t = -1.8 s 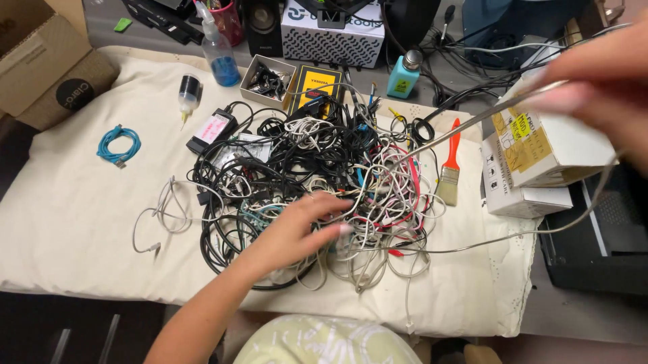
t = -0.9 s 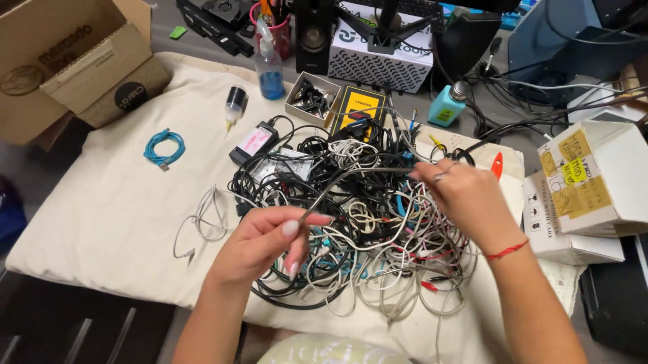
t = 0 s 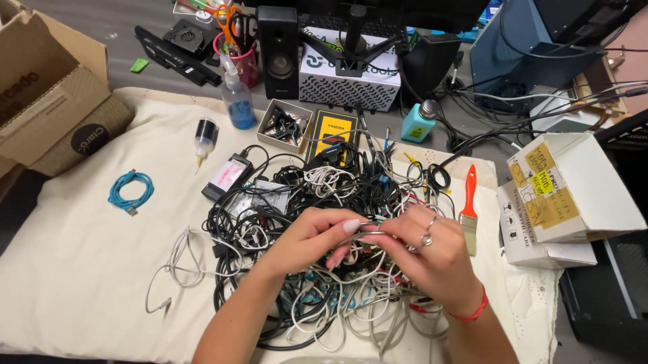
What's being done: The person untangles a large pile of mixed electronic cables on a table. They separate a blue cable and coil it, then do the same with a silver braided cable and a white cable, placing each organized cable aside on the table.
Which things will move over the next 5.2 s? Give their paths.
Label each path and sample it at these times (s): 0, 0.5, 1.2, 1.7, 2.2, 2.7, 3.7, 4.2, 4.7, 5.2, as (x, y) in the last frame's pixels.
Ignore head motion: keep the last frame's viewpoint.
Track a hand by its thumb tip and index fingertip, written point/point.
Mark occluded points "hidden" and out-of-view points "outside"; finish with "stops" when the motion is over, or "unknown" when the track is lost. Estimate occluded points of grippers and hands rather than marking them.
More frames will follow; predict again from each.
silver braided cable: (367, 231) (365, 203) (366, 224) (368, 253) (369, 244) (368, 250) (337, 227) (282, 223) (337, 216) (379, 268)
left hand: (353, 225)/(372, 232) (331, 208)/(362, 211) (364, 242)/(380, 203) (354, 256)/(385, 268) (354, 253)/(387, 255) (351, 241)/(366, 269) (295, 217)/(297, 233) (214, 229)/(221, 252) (338, 235)/(340, 246) (376, 272)/(359, 275)
right hand: (371, 232)/(374, 232) (400, 212)/(396, 210) (376, 274)/(375, 268) (379, 247)/(387, 246) (392, 230)/(386, 257) (385, 247)/(368, 243) (433, 262)/(430, 238) (424, 224)/(399, 209) (353, 268)/(358, 267) (384, 290)/(400, 283)

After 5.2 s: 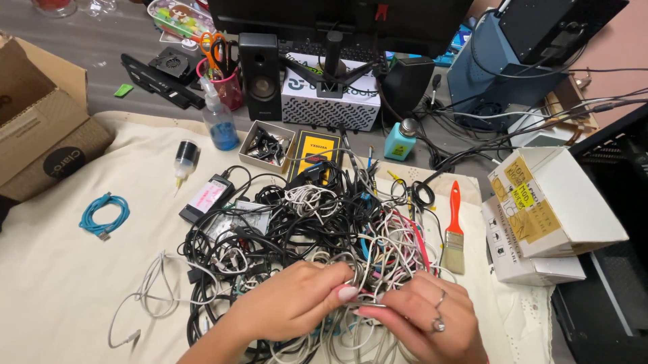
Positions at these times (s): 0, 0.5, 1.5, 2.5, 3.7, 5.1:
silver braided cable: (356, 288) (334, 351) (339, 256) (349, 302) (342, 274) (331, 236)
left hand: (352, 293)/(336, 297) outside (343, 285)/(354, 259) (330, 313)/(333, 333) (313, 267)/(313, 294) (297, 228)/(305, 251)
right hand: (362, 312)/(378, 304) (368, 348)/(372, 331) (346, 307)/(341, 299) (380, 297)/(375, 280) (367, 243)/(360, 253) (356, 258)/(334, 257)

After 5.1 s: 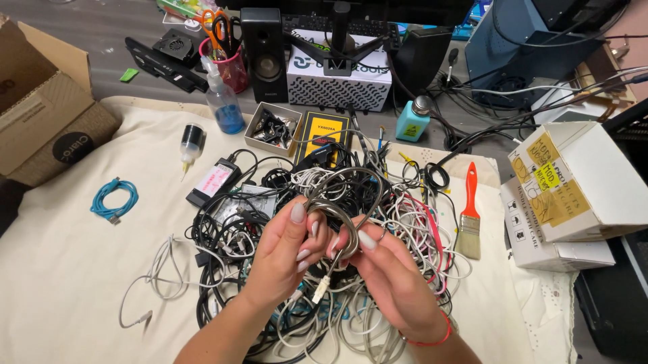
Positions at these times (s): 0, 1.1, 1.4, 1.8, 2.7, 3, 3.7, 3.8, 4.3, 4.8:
silver braided cable: (339, 217) (338, 213) (322, 211) (300, 209) (351, 219) (363, 216) (367, 218) (368, 219) (361, 219) (352, 221)
left hand: (302, 209)/(311, 233) (319, 221)/(311, 227) (301, 209)/(315, 218) (275, 190)/(287, 208) (322, 214)/(343, 230) (333, 221)/(350, 227) (342, 230)/(350, 228) (345, 233)/(352, 223) (344, 227)/(351, 220) (333, 224)/(336, 219)
right hand: (365, 241)/(343, 240) (350, 281)/(355, 224) (362, 294)/(352, 222) (435, 348)/(429, 342) (363, 243)/(360, 225) (380, 233)/(387, 221) (385, 225)/(400, 200) (387, 228)/(402, 199) (385, 236)/(384, 203) (367, 244)/(373, 217)

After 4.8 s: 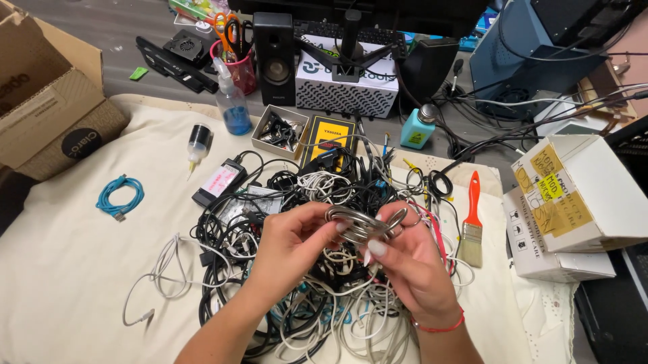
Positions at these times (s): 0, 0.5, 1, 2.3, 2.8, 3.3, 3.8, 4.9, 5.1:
silver braided cable: (359, 223) (360, 216) (330, 205) (356, 214) (368, 226) (357, 252) (355, 240) (357, 231) (353, 229)
left hand: (341, 227)/(344, 222) (346, 227)/(344, 226) (313, 201)/(318, 201) (346, 225)/(362, 222) (380, 260)/(376, 248) (355, 220)/(362, 213) (342, 210)/(345, 207) (346, 232)/(350, 208) (344, 223)/(347, 204)
right hand: (374, 247)/(380, 221) (368, 241)/(371, 205) (377, 285)/(362, 241) (408, 207)/(401, 197) (402, 208)/(398, 203) (368, 228)/(366, 221) (374, 220)/(376, 217) (387, 217)/(370, 189) (367, 231)/(365, 201)

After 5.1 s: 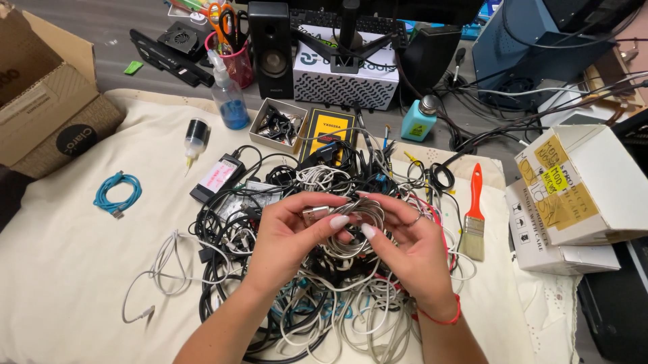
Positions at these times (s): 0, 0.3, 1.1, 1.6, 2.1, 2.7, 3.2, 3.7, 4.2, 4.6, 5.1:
silver braided cable: (352, 226) (354, 228) (351, 231) (357, 234) (375, 226) (375, 229) (362, 216) (216, 221) (74, 241) (61, 218) (69, 221)
left hand: (342, 221)/(345, 200) (343, 219)/(348, 205) (342, 215)/(341, 205) (335, 219)/(323, 213) (331, 213)/(319, 213) (362, 246)/(353, 225) (351, 235)/(348, 213) (198, 243)/(195, 228) (52, 256)/(57, 248) (45, 219)/(43, 220) (82, 264)/(86, 252)
right hand: (367, 228)/(365, 197) (368, 235)/(371, 207) (360, 239)/(363, 226) (382, 238)/(390, 234) (405, 217)/(412, 213) (395, 217)/(400, 213) (393, 216)/(404, 193) (457, 232)/(467, 220) (339, 279)/(340, 266) (296, 306)/(293, 299) (288, 315)/(284, 303)

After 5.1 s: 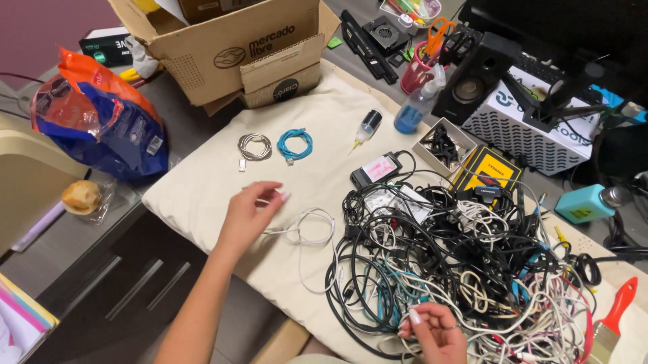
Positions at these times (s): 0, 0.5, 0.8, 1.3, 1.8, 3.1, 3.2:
thin white cable: (307, 233) (315, 250) (392, 320) (507, 296) (468, 311) outside outside
left hand: (283, 197)/(283, 188) (309, 251)/(315, 252) (409, 320)/(416, 326) (428, 266)/(442, 275) (258, 174)/(265, 164) outside outside
right hand: (412, 321)/(412, 309) (423, 340)/(419, 329) (428, 352)/(415, 316) outside outside outside outside

